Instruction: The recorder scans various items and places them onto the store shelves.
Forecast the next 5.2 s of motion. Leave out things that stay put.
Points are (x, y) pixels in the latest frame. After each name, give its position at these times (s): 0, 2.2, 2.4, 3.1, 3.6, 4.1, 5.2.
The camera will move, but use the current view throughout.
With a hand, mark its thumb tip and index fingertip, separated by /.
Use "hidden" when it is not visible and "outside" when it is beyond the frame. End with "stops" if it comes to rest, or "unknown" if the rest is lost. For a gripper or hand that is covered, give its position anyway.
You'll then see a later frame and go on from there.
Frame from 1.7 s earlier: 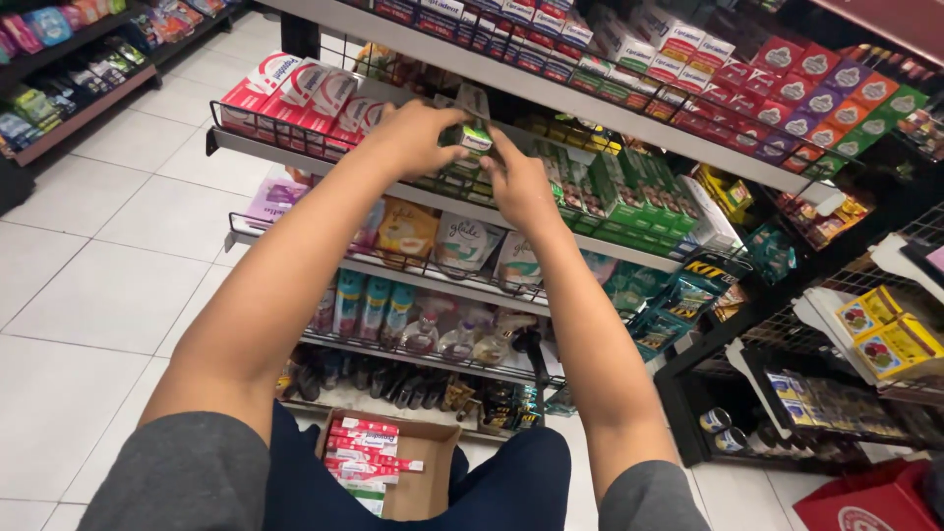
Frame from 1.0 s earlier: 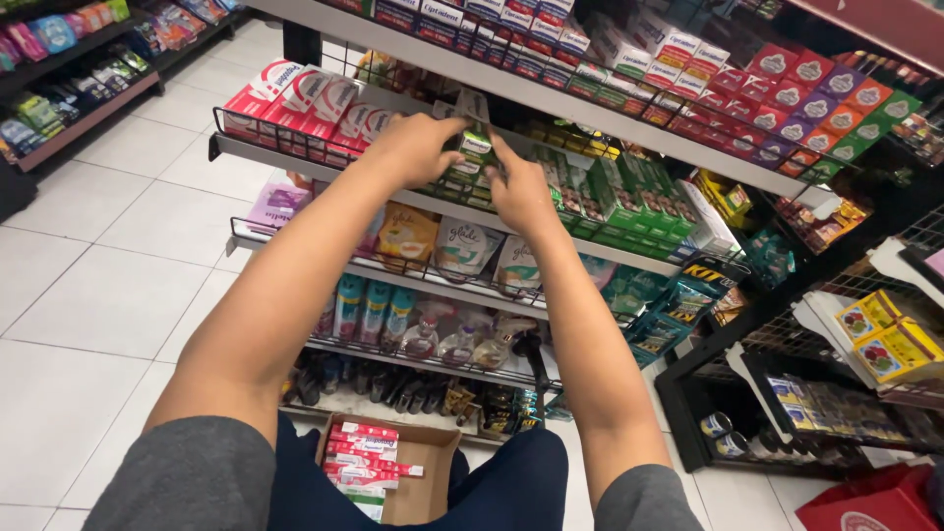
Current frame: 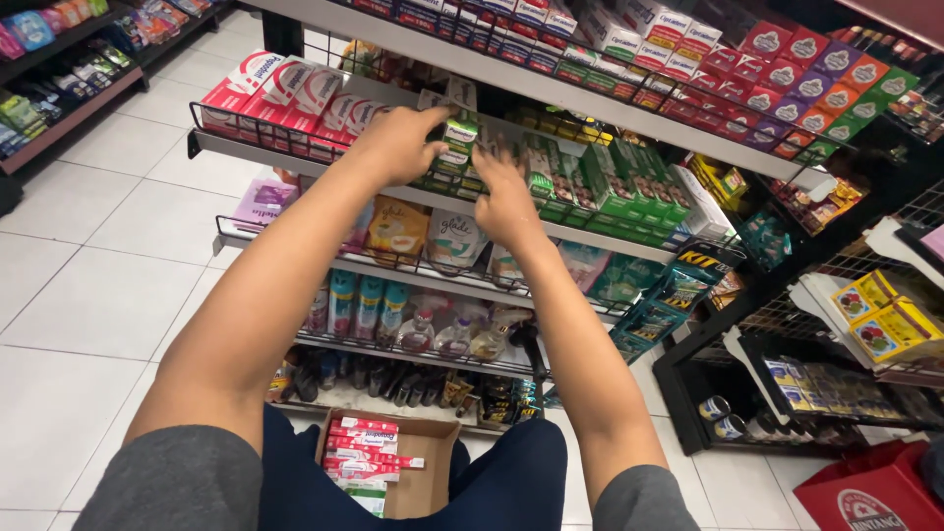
green and white Pepsodent toothpaste box: (460, 117) (446, 138) (446, 138) hidden hidden hidden hidden
left hand: (446, 147)/(451, 111) (430, 147)/(414, 138) (428, 146)/(413, 141) (302, 372)/(293, 339) (296, 424)/(270, 439) (293, 427)/(297, 419) (308, 416)/(311, 412)
right hand: (488, 198)/(471, 146) (469, 197)/(462, 144) (470, 198)/(464, 144) (426, 399)/(413, 382) (408, 529)/(405, 516) outside outside

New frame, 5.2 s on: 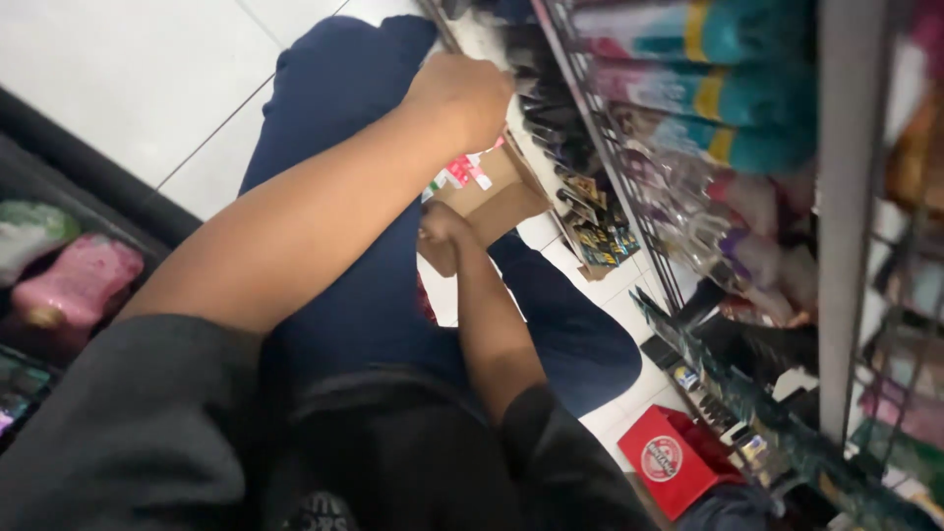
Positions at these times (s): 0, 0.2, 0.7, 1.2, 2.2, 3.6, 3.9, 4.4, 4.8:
green Closeup toothpaste box: hidden (451, 202) (584, 253) (557, 224) (577, 188) (576, 212) (575, 228) (565, 227) (555, 247)
black handheld barcode scanner: (748, 307) (748, 307) (748, 307) (751, 297) (577, 317) (695, 365) (788, 357) (780, 326) (806, 391)
left hand: (485, 114)/(489, 100) (524, 135)/(517, 112) (578, 277)/(579, 248) (585, 215)/(565, 232) (586, 167)/(582, 177) (587, 199)/(578, 218) (591, 210)/(598, 221) (577, 212)/(584, 209) (557, 215)/(564, 168)
right hand: (414, 212)/(417, 211) (456, 207)/(460, 216) (521, 296)/(550, 284) (727, 293)/(777, 319) (548, 310)/(566, 294) (640, 331)/(647, 325) (745, 321)/(742, 328) (739, 292)/(744, 299) (519, 321)/(574, 297)

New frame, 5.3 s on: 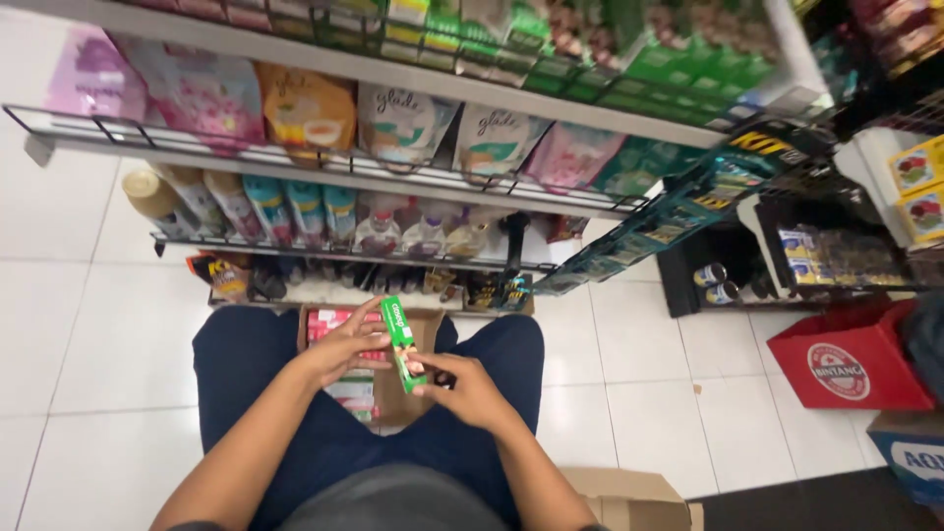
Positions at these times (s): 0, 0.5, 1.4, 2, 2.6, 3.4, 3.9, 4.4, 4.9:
green Closeup toothpaste box: (403, 344) (475, 295) (702, 130) (752, 20) (744, 19) (739, 19) stops
left hand: (384, 339)/(382, 298) (460, 391)/(441, 265) (642, 241)/(652, 110) (634, 102)/(674, 1) (628, 113)/(655, 4) stops
right hand: (417, 394)/(410, 352) (489, 376)/(485, 336) (640, 230)/(665, 197) (735, 75)/(755, 40) (724, 74)/(748, 23) (721, 73)/(738, 25) (720, 70)/(737, 22) stops

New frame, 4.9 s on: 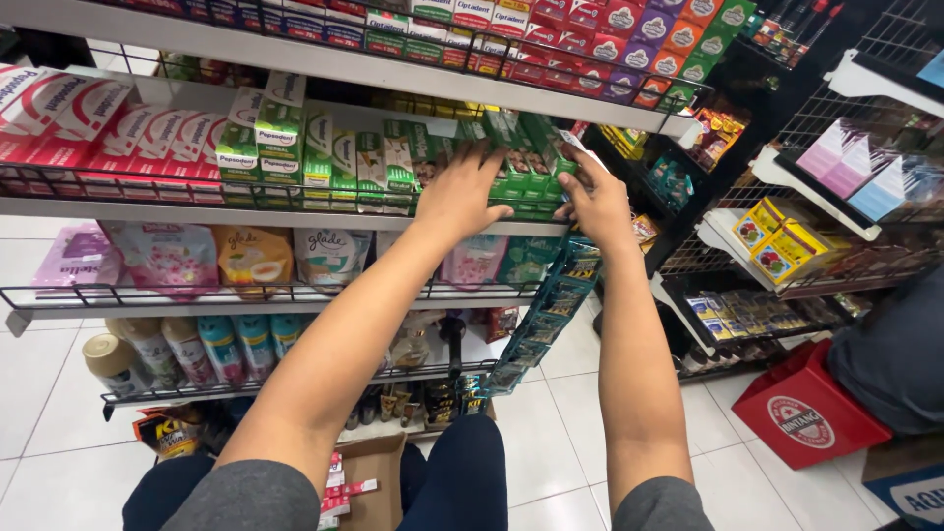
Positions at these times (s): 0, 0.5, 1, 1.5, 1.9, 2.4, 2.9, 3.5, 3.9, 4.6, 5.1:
black handheld barcode scanner: (453, 335) (453, 335) (453, 335) (453, 335) (453, 335) (453, 335) (453, 335) (484, 352) (488, 356) (390, 486) (380, 496)
green toothpaste box with blue round logo: hidden hidden outside outside outside outside outside (355, 439) (341, 457) (331, 453) (321, 460)
left hand: (508, 215)/(504, 145) (508, 253)/(525, 235) (357, 482)/(355, 456) outside outside outside outside (349, 453)/(335, 428) (339, 421)/(358, 429) (332, 429)/(339, 439) (323, 426)/(337, 441)
right hand: (560, 179)/(565, 146) (611, 232)/(616, 219) (463, 420)/(467, 419) (452, 422)/(462, 433) (434, 422)/(445, 427) (442, 425)/(449, 428) (451, 413)/(454, 407) (493, 354)/(525, 358) (497, 374)/(523, 370) (416, 507)/(409, 476) (411, 513)/(400, 491)

